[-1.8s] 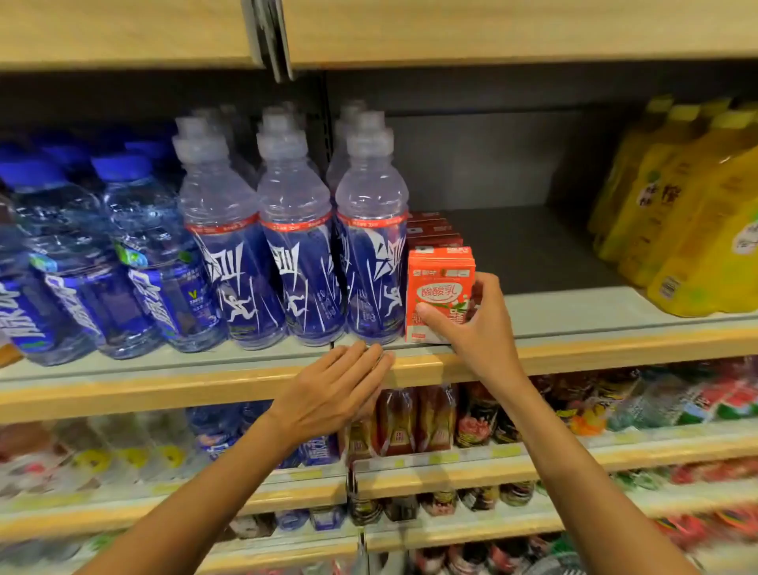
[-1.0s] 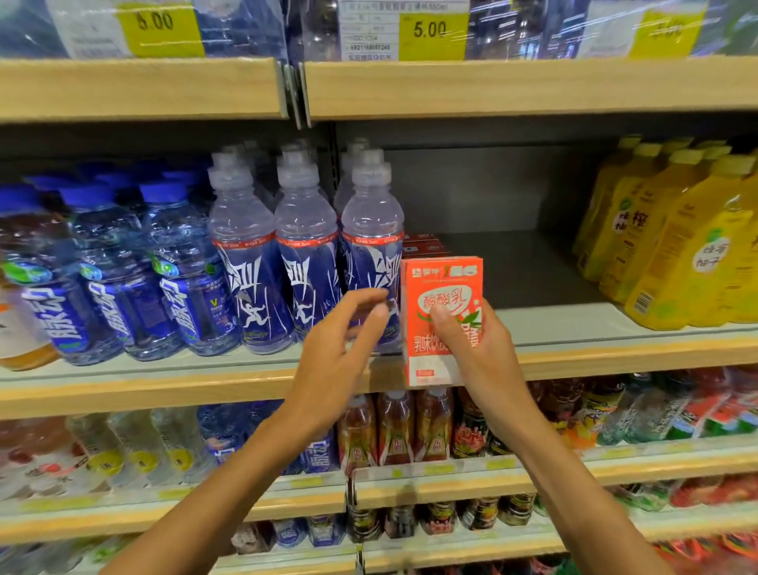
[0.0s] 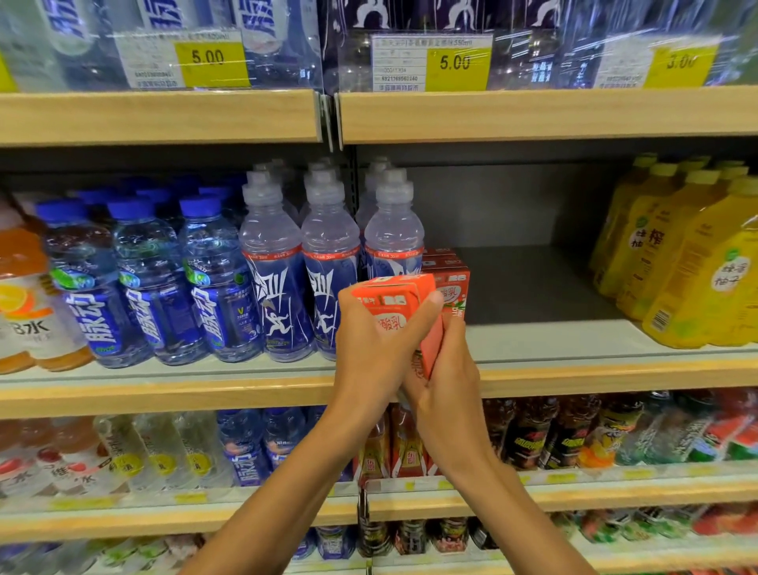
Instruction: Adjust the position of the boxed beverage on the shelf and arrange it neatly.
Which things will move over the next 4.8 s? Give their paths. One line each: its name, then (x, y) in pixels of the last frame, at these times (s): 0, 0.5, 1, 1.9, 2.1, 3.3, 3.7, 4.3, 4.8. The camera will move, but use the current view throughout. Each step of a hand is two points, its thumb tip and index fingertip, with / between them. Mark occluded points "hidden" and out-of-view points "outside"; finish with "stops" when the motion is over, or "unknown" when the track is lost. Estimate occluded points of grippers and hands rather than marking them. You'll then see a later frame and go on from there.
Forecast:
orange-red drink carton: (397, 322) (415, 344) (424, 317) (433, 316) (433, 319) (510, 314) (518, 288) stops
left hand: (442, 300)/(390, 281) (428, 303)/(422, 286) (440, 287)/(408, 268) (469, 293)/(415, 260) (452, 293)/(423, 269) (483, 305)/(470, 280) (460, 386)/(461, 359) (435, 394)/(446, 366) (424, 401)/(440, 370)
right hand: (383, 353)/(411, 315) (401, 364)/(397, 327) (382, 354)/(437, 300) (408, 346)/(436, 310) (399, 359)/(430, 302) (501, 326)/(503, 302) (508, 298)/(519, 288) (523, 295)/(540, 282) (431, 304)/(451, 294)

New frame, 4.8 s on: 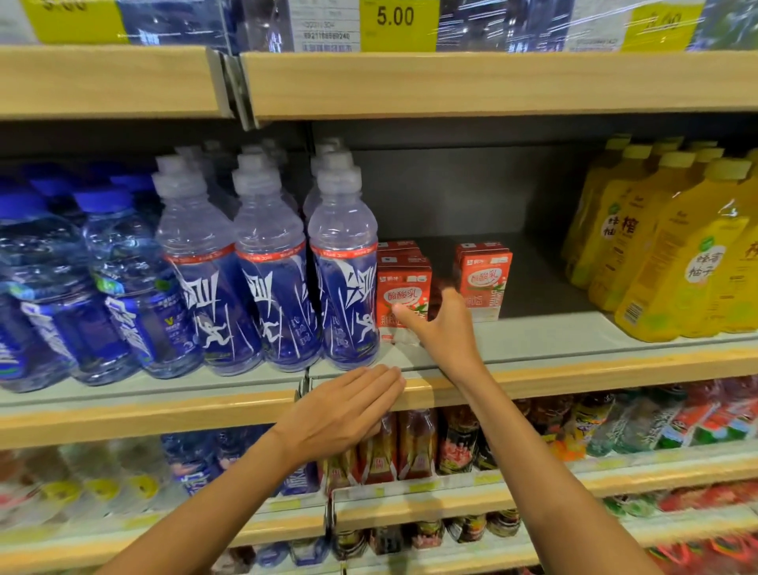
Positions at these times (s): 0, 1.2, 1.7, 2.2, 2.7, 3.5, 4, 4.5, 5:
orange-red drink carton: (403, 299) (362, 418) (342, 389) (344, 393) (369, 362) (386, 354) (398, 351) (405, 324) (410, 338)
left hand: (385, 413)/(402, 378) (383, 307)/(389, 296) (405, 328)/(367, 296) (378, 319)/(381, 297) (413, 313)/(375, 289) (400, 313)/(370, 280) (416, 308)/(396, 279) (432, 290)/(402, 273) (423, 304)/(416, 275)
right hand: (393, 304)/(416, 291) (365, 362)/(366, 325) (350, 376)/(379, 346) (362, 388)/(366, 346) (345, 378)/(399, 323) (378, 364)/(401, 339) (388, 365)/(386, 326) (376, 358)/(416, 317) (414, 349)/(408, 323)

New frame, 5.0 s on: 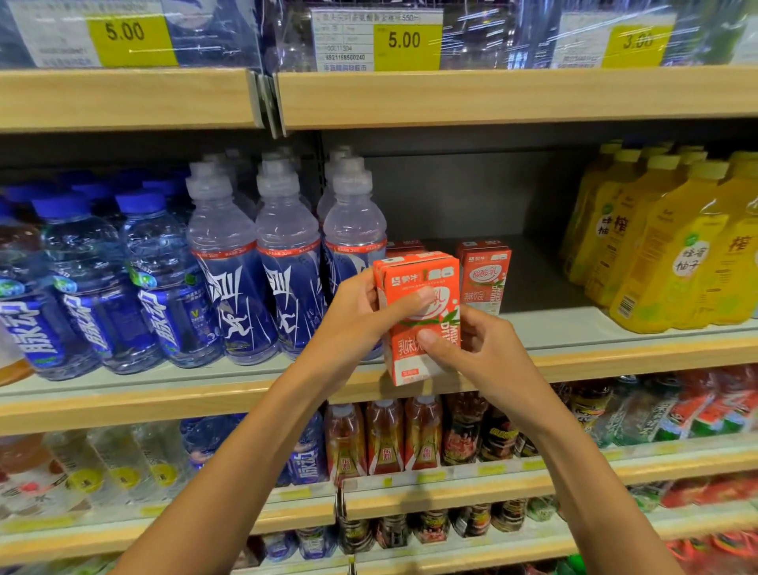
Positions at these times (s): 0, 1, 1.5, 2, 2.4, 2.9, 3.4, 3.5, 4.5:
orange-red drink carton: (419, 317) (496, 292) (491, 288) (500, 289) stops
orange-red drink carton: (405, 247) (405, 247) (405, 247) (405, 247) (405, 275) (434, 274) (408, 347) (401, 349) (397, 338)
left hand: (429, 290)/(423, 266) (434, 376)/(429, 352) (435, 378)/(431, 351) (398, 388)/(408, 359) (402, 390)/(412, 360) (404, 370)/(410, 355) (411, 300)/(412, 293) (400, 300)/(406, 294) (407, 299)/(398, 275)
right hand: (421, 332)/(416, 311) (485, 311)/(495, 294) (484, 302)/(501, 293) (433, 313)/(440, 294) (392, 281)/(408, 269) (420, 266)/(439, 256) (408, 326)/(403, 308) (400, 331)/(398, 309) (383, 346)/(385, 327)

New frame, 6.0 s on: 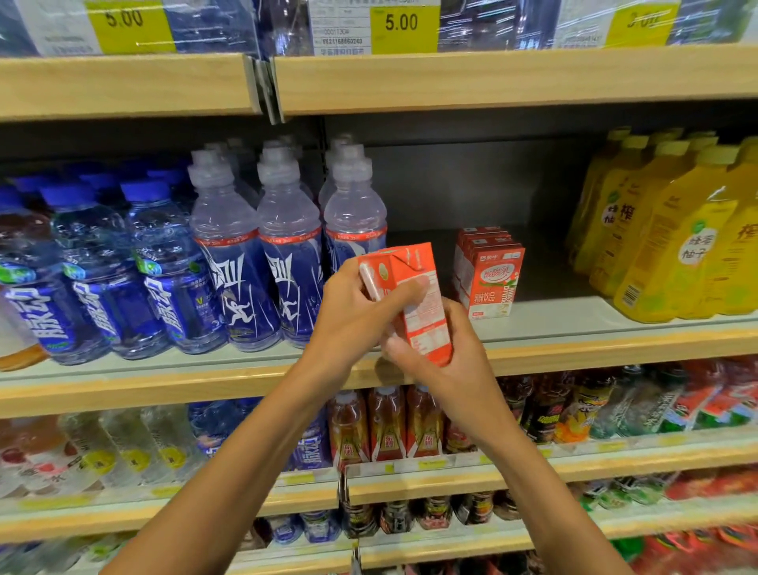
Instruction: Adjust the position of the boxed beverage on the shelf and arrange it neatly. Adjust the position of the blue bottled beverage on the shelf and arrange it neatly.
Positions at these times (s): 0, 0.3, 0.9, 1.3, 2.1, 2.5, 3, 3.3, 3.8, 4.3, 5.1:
orange-red drink carton: (410, 305) (413, 313) (432, 310) (490, 310) (497, 296) stops
blue sports drink bottle with white cap: (355, 241) (355, 241) (355, 241) (355, 241) (355, 241) (355, 241) (355, 251) (357, 251) (363, 285) (332, 323) (354, 311)
left hand: (419, 284)/(399, 263) (423, 283)/(416, 260) (446, 273)/(425, 260) (460, 303)/(449, 274) (433, 367)/(434, 345) (415, 365)/(419, 346) (326, 371)/(327, 347) (325, 373)/(326, 349) (309, 278)/(327, 274) (359, 251)/(346, 244) (321, 228)/(349, 243)
right hand: (382, 342)/(409, 295) (405, 336)/(402, 308) (418, 328)/(440, 289) (487, 319)/(493, 301) (491, 303)/(507, 287) (497, 304)/(518, 286) (343, 296)/(375, 277) (332, 292)/(365, 272) (334, 338)/(354, 308) (309, 381)/(336, 336) (337, 348)/(346, 342)

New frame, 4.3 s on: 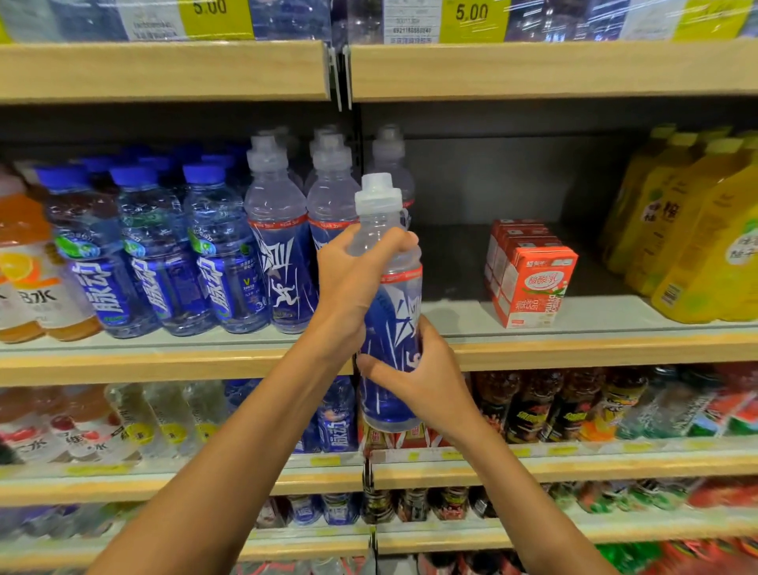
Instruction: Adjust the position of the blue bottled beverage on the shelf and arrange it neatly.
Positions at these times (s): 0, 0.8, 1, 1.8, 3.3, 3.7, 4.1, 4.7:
blue sports drink bottle with white cap: (388, 305) (407, 295) (409, 294) (399, 296) (465, 236) (465, 218) stops
blue sports drink bottle with white cap: (397, 190) (397, 190) (397, 190) (397, 190) (397, 190) (397, 190) (397, 190) (397, 218)
left hand: (412, 238)/(399, 230) (374, 215)/(398, 231) (415, 204)/(412, 211) (403, 206)/(428, 210) (406, 358)/(405, 333) (401, 360)/(404, 334) (386, 359)/(392, 335) (387, 359)/(392, 336)
right hand: (359, 361)/(381, 320) (388, 330)/(391, 326) (387, 334)/(406, 320) (395, 365)/(373, 329) (439, 290)/(478, 267) (449, 264)/(469, 255) (405, 267)/(424, 258) (374, 245)/(401, 237)

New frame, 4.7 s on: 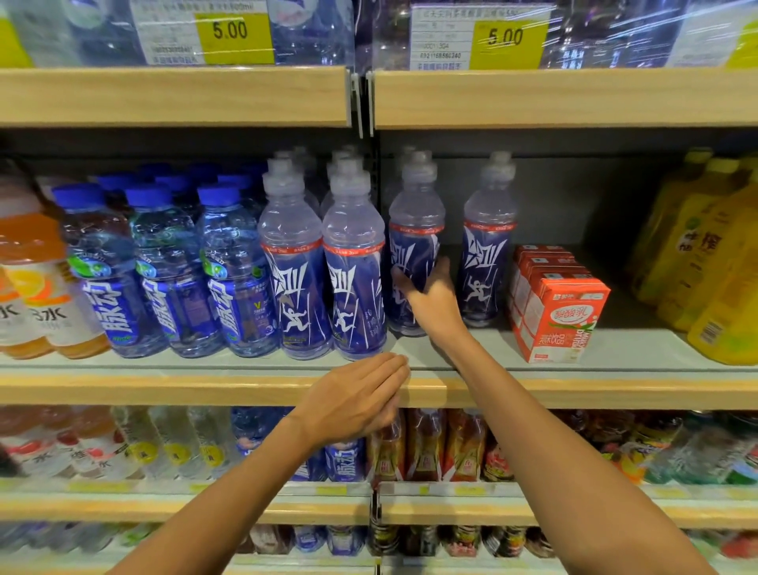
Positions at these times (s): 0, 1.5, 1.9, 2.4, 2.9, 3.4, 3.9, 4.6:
blue sports drink bottle with white cap: (417, 247) (423, 339) (433, 323) (434, 318) (435, 329) (448, 306) (441, 317) (497, 287)
left hand: (401, 393)/(406, 366) (418, 235)/(458, 237) (413, 224)/(439, 244) (448, 231)/(435, 231) (428, 229)/(464, 234) (470, 214)/(457, 212) (459, 235)/(463, 227) (420, 304)/(431, 296)
right hand: (391, 269)/(418, 261) (437, 391)/(354, 396) (434, 422)/(417, 366) (405, 389)/(434, 345) (449, 440)/(409, 393) (409, 384)/(453, 340) (443, 394)/(429, 351) (453, 333)/(476, 300)

